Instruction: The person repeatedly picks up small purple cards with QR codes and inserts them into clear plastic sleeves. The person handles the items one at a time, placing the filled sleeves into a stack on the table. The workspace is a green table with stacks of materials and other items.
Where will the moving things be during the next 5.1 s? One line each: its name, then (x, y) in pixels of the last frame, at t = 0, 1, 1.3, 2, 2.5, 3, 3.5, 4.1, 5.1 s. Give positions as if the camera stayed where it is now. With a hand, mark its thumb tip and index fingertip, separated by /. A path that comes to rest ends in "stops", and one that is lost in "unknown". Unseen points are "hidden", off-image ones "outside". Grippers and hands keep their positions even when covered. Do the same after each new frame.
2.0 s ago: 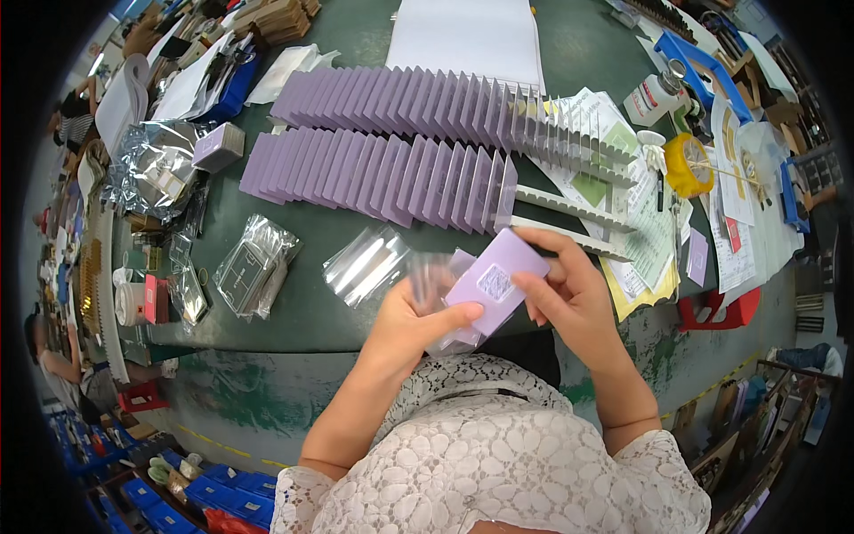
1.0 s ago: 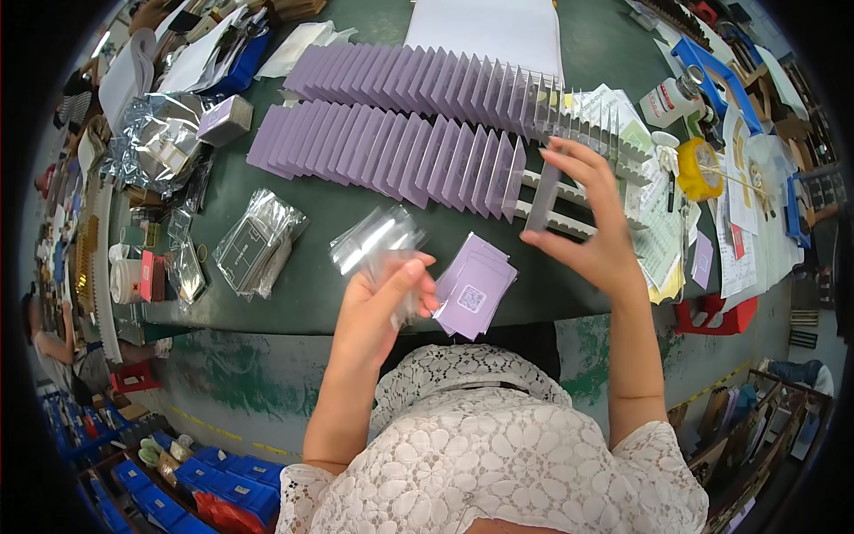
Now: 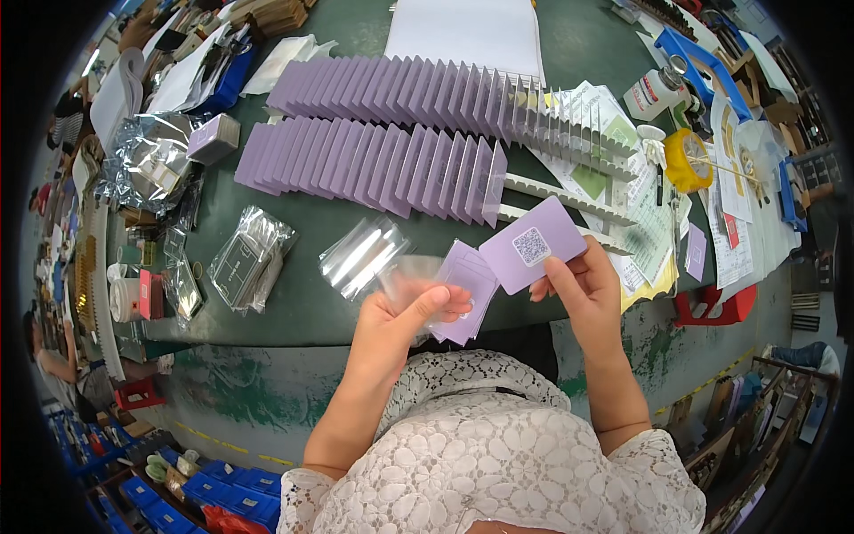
purple QR code card: (532, 246) (462, 319) (456, 286) (456, 286) (456, 286) (456, 286) hidden hidden hidden
purple QR code card: (495, 183) (495, 183) (493, 183) (500, 269) (510, 252) (503, 256) (485, 274) (488, 283) (462, 286)
handful of clear plastic sleeves: (414, 282) (420, 286) (408, 274) (422, 284) (418, 288) (436, 294) (418, 283) (419, 290) (422, 292)
left hand: (443, 291)/(453, 284) (463, 301)/(463, 287) (423, 268)/(420, 257) (459, 298)/(464, 280) (441, 281)/(457, 276) (471, 308)/(475, 306) (452, 291)/(451, 290) (452, 295)/(454, 297) (440, 287)/(437, 278)
right hand: (549, 265)/(547, 254) (494, 329)/(473, 284) (505, 235)/(515, 160) (505, 319)/(510, 256) (537, 268)/(535, 259) (536, 272)/(529, 260) (517, 298)/(509, 276) (529, 279)/(516, 264) (499, 289)/(492, 229)

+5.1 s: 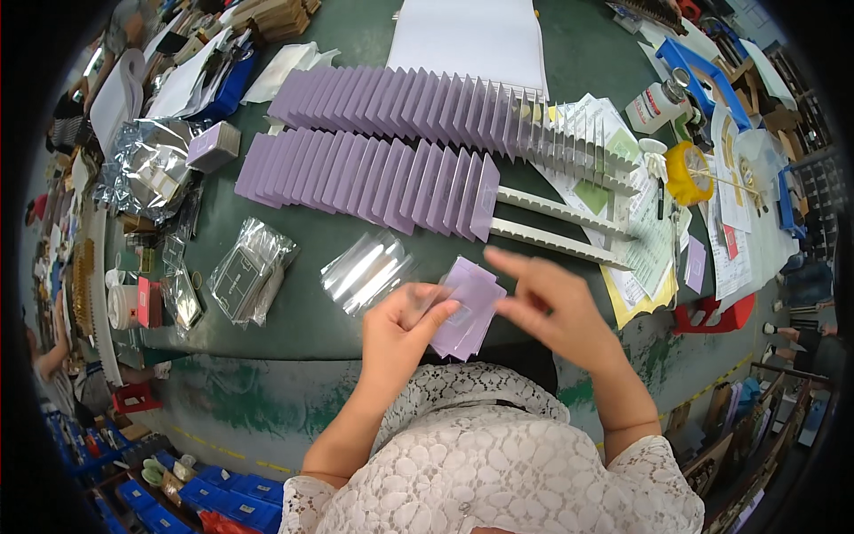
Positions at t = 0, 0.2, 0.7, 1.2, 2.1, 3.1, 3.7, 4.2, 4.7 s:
purple QR code card: (486, 196) (483, 194) (496, 277) (531, 271) (495, 280) (463, 310) stops
purple QR code card: (470, 195) (470, 195) (470, 195) (470, 195) (470, 195) (486, 253) (509, 278) (534, 241) (498, 261)
handful of clear plastic sleeves: (426, 307) (393, 292) (423, 301) (428, 318) (427, 309) (410, 300) (418, 300) (408, 285) (417, 305)
left hand: (444, 303)/(441, 293) (416, 278)/(421, 273) (462, 310)/(461, 291) (444, 298)/(464, 293) (464, 315)/(466, 319) (433, 293)/(443, 289) (424, 284)/(441, 281) (434, 283)/(434, 287) (441, 289)/(456, 297)
right hand: (502, 306)/(496, 246) (483, 236)/(486, 160) (505, 330)/(516, 266) (542, 289)/(535, 270) (521, 296)/(509, 266) (483, 310)/(496, 223) (528, 291)/(523, 253) (547, 269)/(537, 254) (512, 286)/(505, 266)

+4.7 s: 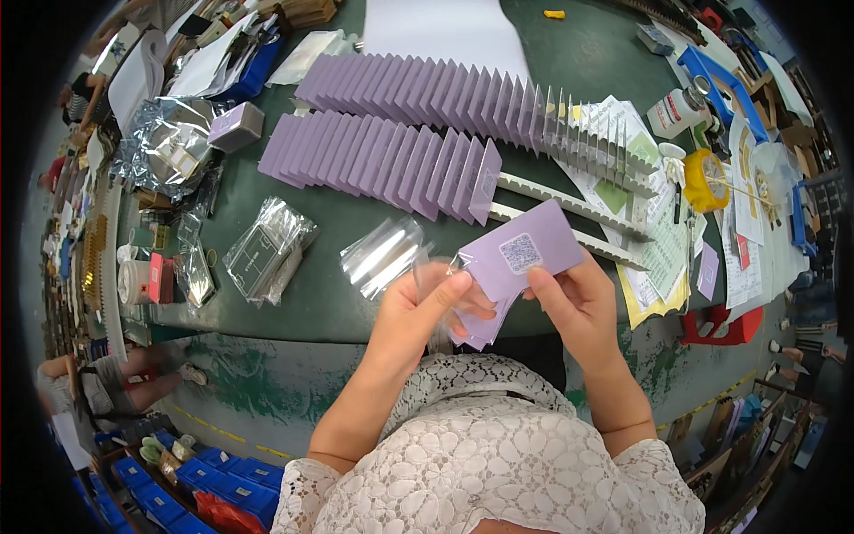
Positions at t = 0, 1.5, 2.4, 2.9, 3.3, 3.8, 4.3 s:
purple QR code card: (520, 251) (515, 276) (486, 293) (486, 293) (486, 293) (486, 293) hidden
purple QR code card: (486, 182) (486, 182) (498, 216) (502, 259) (521, 260) (520, 263) (506, 267)
handful of clear plastic sleeves: (438, 291) (437, 298) (414, 283) (441, 286) (430, 289) (448, 300) (449, 301)
left hand: (462, 275)/(476, 285) (468, 298)/(469, 298) (426, 264)/(452, 268) (464, 282)/(476, 286) (451, 277)/(464, 277) (467, 290)/(480, 294) (475, 286)/(488, 297)
right hand: (533, 277)/(526, 257) (525, 300)/(526, 229) (488, 267)/(505, 188) (520, 296)/(521, 244) (547, 282)/(543, 248) (535, 284)/(522, 273) (523, 291)/(530, 225)

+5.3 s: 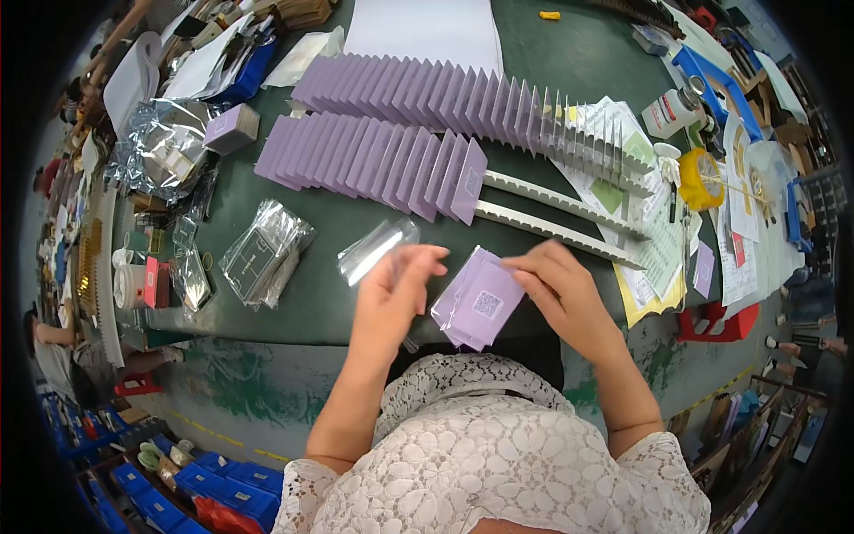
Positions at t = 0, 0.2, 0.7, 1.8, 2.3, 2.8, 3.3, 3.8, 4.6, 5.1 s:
purple QR code card: (468, 182) (468, 182) (488, 253) (543, 253) (518, 271) (477, 317) (481, 299) stops
purple QR code card: (451, 178) (451, 178) (451, 178) (451, 178) (451, 178) (451, 178) (452, 177) (495, 259) (532, 239) (512, 278)
handful of clear plastic sleeves: (411, 294) (415, 301) (431, 297) (442, 298) (448, 313) (428, 317) (410, 320) (435, 309) (417, 264) (401, 249)
left hand: (433, 264)/(444, 261) (417, 254)/(446, 260) (467, 285)/(465, 271) (465, 303)/(455, 303) (459, 292)/(462, 299) (473, 294)/(472, 293) (414, 257)/(423, 266) (464, 290)/(469, 295) (423, 257)/(415, 290) (396, 257)/(389, 252)
right hand: (522, 279)/(514, 257) (486, 228)/(494, 169) (500, 312)/(503, 238) (566, 274)/(556, 254) (537, 289)/(528, 280) (501, 317)/(489, 276) (461, 222)/(466, 147) (494, 318)/(506, 232) (547, 261)/(537, 243) (531, 290)/(533, 262)

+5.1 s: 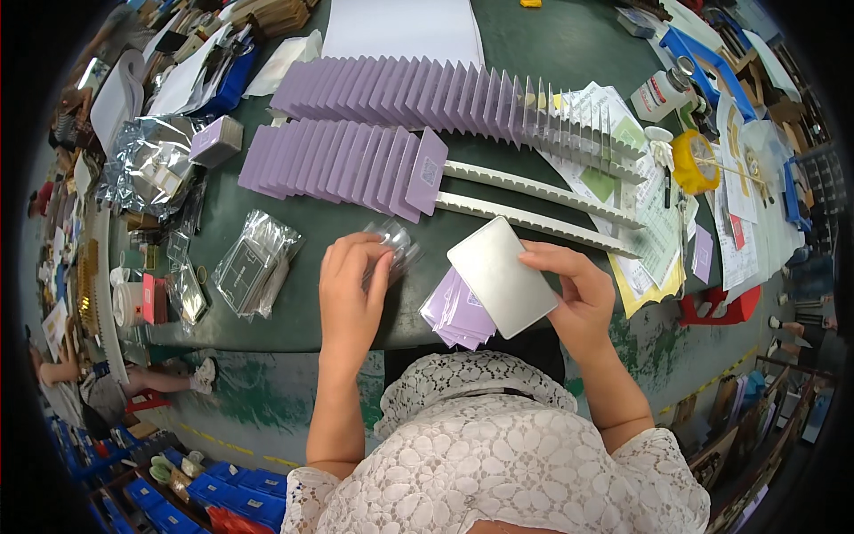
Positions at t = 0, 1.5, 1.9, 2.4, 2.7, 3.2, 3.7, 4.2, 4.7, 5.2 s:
purple QR code card: (502, 276) (553, 260) (519, 287) (482, 340) (479, 339) (487, 294) (464, 338) (446, 329) (442, 323) (515, 276)
clear plastic sleeve: hidden (440, 295) (443, 299) (421, 294) (417, 298) (421, 338) (420, 297) (415, 289) (418, 281) (423, 297)
left hand: (386, 260)/(378, 255) (443, 289)/(456, 280) (439, 298)/(448, 285) (428, 301)/(454, 296) (429, 303)/(452, 298) (437, 305)/(442, 286) (453, 310)/(454, 294) (447, 295)/(448, 288) (439, 288)/(442, 287) (417, 279)/(436, 275)
right hand: (523, 287)/(524, 258) (563, 279)/(551, 267) (541, 304)/(533, 285) (522, 332)/(509, 325) (519, 332)/(504, 319) (546, 275)/(535, 246) (458, 379)/(450, 362) (445, 367)/(441, 360) (448, 361)/(441, 351) (526, 302)/(532, 284)

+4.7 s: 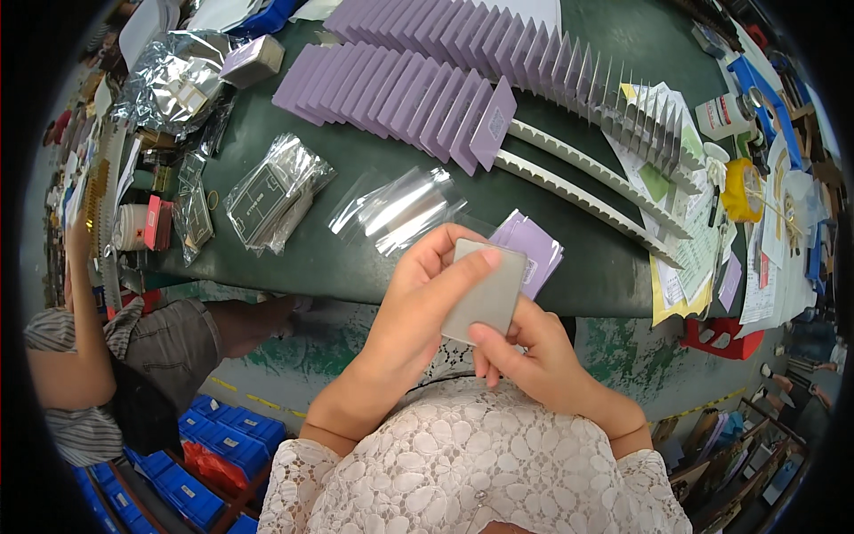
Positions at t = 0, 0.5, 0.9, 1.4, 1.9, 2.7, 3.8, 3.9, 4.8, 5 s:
purple QR code card: (531, 248) (531, 248) (531, 248) (531, 248) (531, 248) (531, 248) (536, 257) (528, 247) (583, 269) (577, 275)
purple QR code card: (483, 292) (579, 257) (555, 249) (472, 255) (156, 181) (178, 140) hidden hidden hidden hidden
clear plastic sleeve: (467, 240) (469, 259) (486, 269) (455, 265) (156, 181) (178, 140) hidden hidden hidden hidden
left hand: (491, 252)/(491, 252) (467, 237)/(486, 238) (486, 273)/(498, 270) (459, 258)/(464, 241) (157, 190)/(155, 188) (170, 141)/(166, 138) (484, 262)/(467, 253) (480, 260)/(465, 251) (481, 298)/(481, 269) (500, 293)/(501, 269)
right hand: (479, 336)/(470, 322) (581, 288)/(594, 270) (573, 266)/(576, 245) (511, 265)/(509, 204) (524, 232)/(514, 205) (586, 254)/(576, 238) (552, 266)/(558, 240) (553, 265)/(560, 239) (587, 270)/(571, 267) (578, 277)/(567, 276)

